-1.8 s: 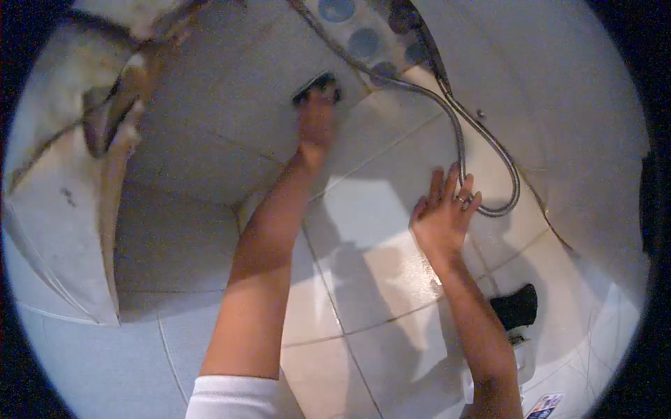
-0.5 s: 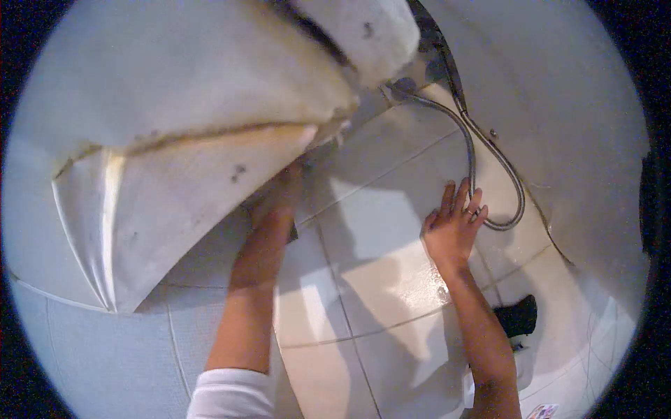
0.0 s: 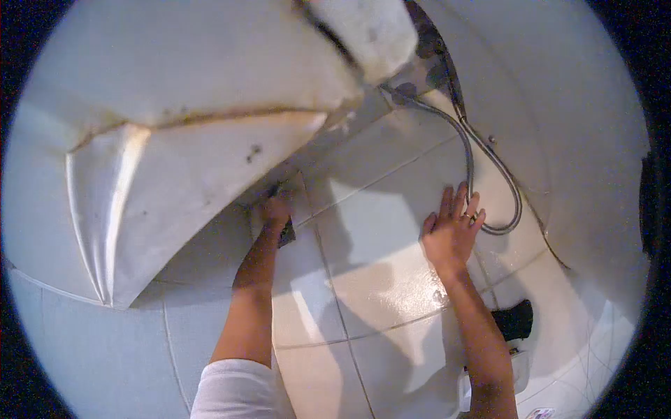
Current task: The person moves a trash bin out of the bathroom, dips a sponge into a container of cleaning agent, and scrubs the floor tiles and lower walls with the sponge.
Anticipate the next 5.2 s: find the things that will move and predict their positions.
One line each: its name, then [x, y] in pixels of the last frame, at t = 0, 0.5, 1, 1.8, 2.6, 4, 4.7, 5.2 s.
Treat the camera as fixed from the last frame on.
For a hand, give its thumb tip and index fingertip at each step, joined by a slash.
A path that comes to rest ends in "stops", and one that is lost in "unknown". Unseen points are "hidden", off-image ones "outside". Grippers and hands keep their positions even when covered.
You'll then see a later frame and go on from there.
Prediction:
green scouring sponge: [275, 192] [294, 186] [344, 163] [431, 126] [410, 137] [436, 207] [352, 173] hidden
left hand: [301, 175]/[298, 166] [309, 172]/[307, 161] [295, 176]/[293, 166] [441, 141]/[446, 128] [419, 154]/[425, 138] [438, 217]/[444, 203] [359, 178]/[351, 158] [325, 150]/[327, 127]
right hand: [436, 215]/[452, 188] [436, 216]/[452, 188] [435, 216]/[452, 188] [435, 218]/[451, 189] [435, 216]/[452, 189] [432, 273]/[448, 241] stops

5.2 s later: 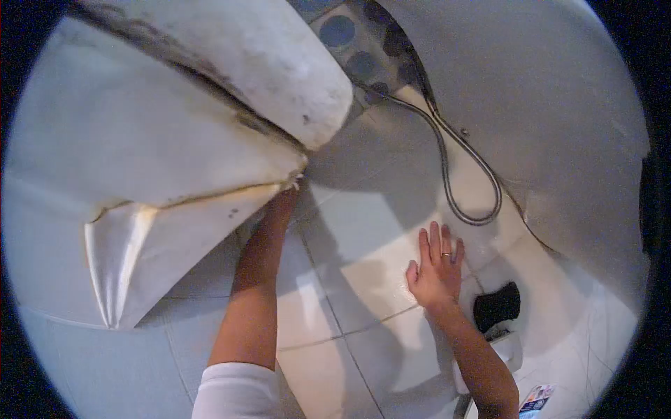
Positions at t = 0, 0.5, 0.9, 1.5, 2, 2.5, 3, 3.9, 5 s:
green scouring sponge: hidden hidden hidden hidden hidden [312, 304] [279, 284] hidden [314, 222]
left hand: [298, 156]/[299, 133] [303, 166]/[304, 149] [287, 174]/[285, 154] [303, 176]/[300, 155] [292, 193]/[285, 172] [343, 369]/[310, 333] [343, 374]/[307, 345] stops
right hand: [416, 266]/[427, 232] [416, 266]/[429, 233] [416, 266]/[428, 232] [417, 266]/[427, 232] [418, 268]/[427, 234] [417, 266]/[426, 232] [274, 297]/[276, 282] [169, 278]/[164, 263] [298, 251]/[301, 233]

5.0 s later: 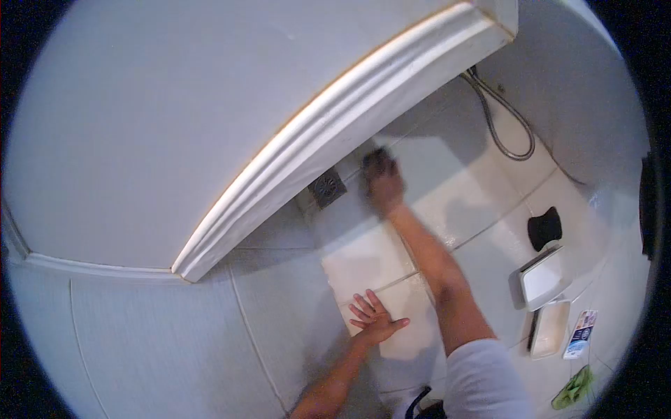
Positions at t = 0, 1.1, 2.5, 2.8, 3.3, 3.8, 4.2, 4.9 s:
green scouring sponge: [376, 162] [444, 226] [541, 321] [564, 330] [550, 330] [551, 343] [497, 310] [380, 158]
left hand: [411, 319]/[365, 291] [446, 248]/[443, 225] [428, 344]/[398, 325] [429, 342]/[397, 324] [430, 341]/[396, 322] [431, 340]/[395, 322] [409, 317]/[380, 304] [403, 302]/[373, 286]
right hand: [365, 187]/[368, 170] [453, 326]/[458, 297] [535, 338]/[542, 323] [564, 348]/[565, 333] [550, 344]/[553, 330] [555, 357]/[556, 347] [499, 320]/[491, 303] [361, 188]/[359, 176]

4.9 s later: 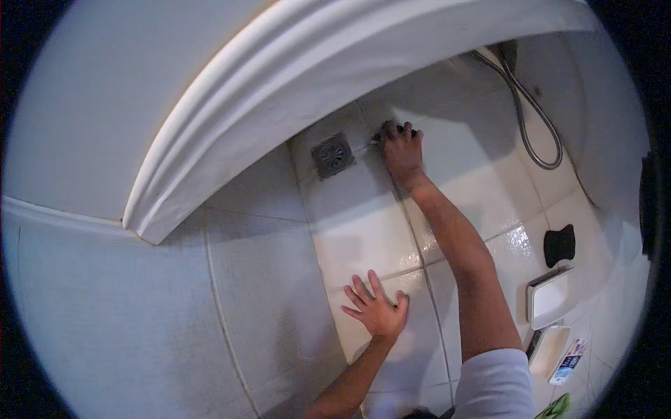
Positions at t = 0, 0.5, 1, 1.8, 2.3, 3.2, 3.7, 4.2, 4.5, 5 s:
green scouring sponge: [396, 133] hidden hidden hidden hidden [412, 106] [404, 125] [386, 127] [378, 120] [417, 139]
left hand: [399, 295]/[369, 273] [399, 293]/[367, 272] [397, 293]/[366, 274] [401, 292]/[365, 271] [400, 292]/[366, 272] [415, 122]/[412, 105] [410, 136]/[401, 118] [394, 134]/[386, 119] [386, 125]/[377, 116] [426, 145]/[421, 126]
right hand: [372, 160]/[371, 147] [357, 130]/[357, 113] [371, 140]/[362, 124] [399, 122]/[398, 103] [373, 146]/[378, 120] [466, 216]/[478, 184] unknown

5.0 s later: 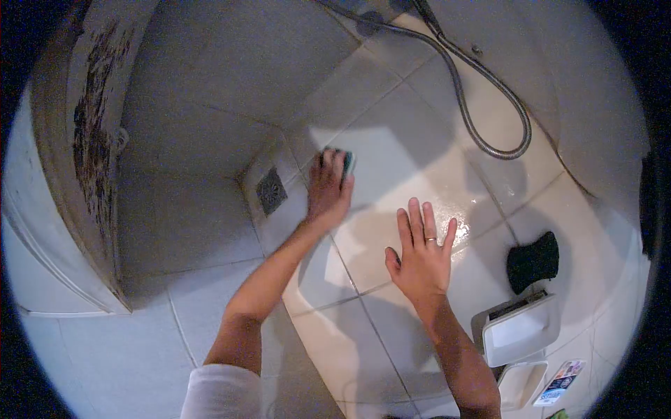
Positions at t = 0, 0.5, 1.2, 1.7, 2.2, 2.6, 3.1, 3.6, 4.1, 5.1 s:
green scouring sponge: [337, 163] [263, 167] [269, 177] [305, 139] [270, 213] [264, 192] [259, 196] [261, 205] [301, 172] [378, 298]
left hand: [348, 168]/[338, 147] [282, 162]/[276, 153] [271, 179]/[263, 169] [313, 154]/[304, 137] [285, 216]/[270, 207] [271, 197]/[261, 194] [266, 198]/[256, 193] [268, 207]/[256, 201] [311, 188]/[303, 173] [379, 364]/[335, 342]

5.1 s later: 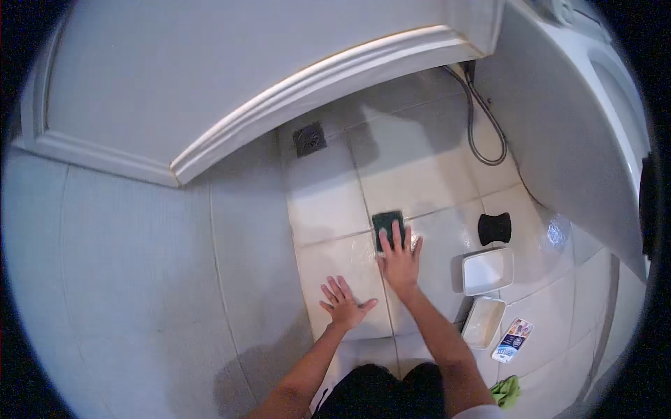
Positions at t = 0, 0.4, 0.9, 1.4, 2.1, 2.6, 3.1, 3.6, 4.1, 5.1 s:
green scouring sponge: [389, 230] [340, 215] [287, 245] [276, 261] [217, 280] [252, 208] [424, 267] [512, 330] [475, 323] [283, 282]
left hand: [372, 297]/[336, 274] [374, 315]/[338, 278] [374, 310]/[344, 277] [373, 304]/[342, 276] [370, 302]/[339, 273] [363, 298]/[340, 275] [366, 310]/[332, 270] [357, 339]/[329, 308] unknown
right hand: [377, 254]/[382, 228] [341, 211]/[343, 198] [290, 243]/[294, 228] [273, 260]/[279, 258] [219, 279]/[215, 263] [240, 216]/[245, 201] [424, 274]/[428, 259] [507, 344]/[515, 325] [473, 341]/[476, 319] [290, 302]/[280, 279]

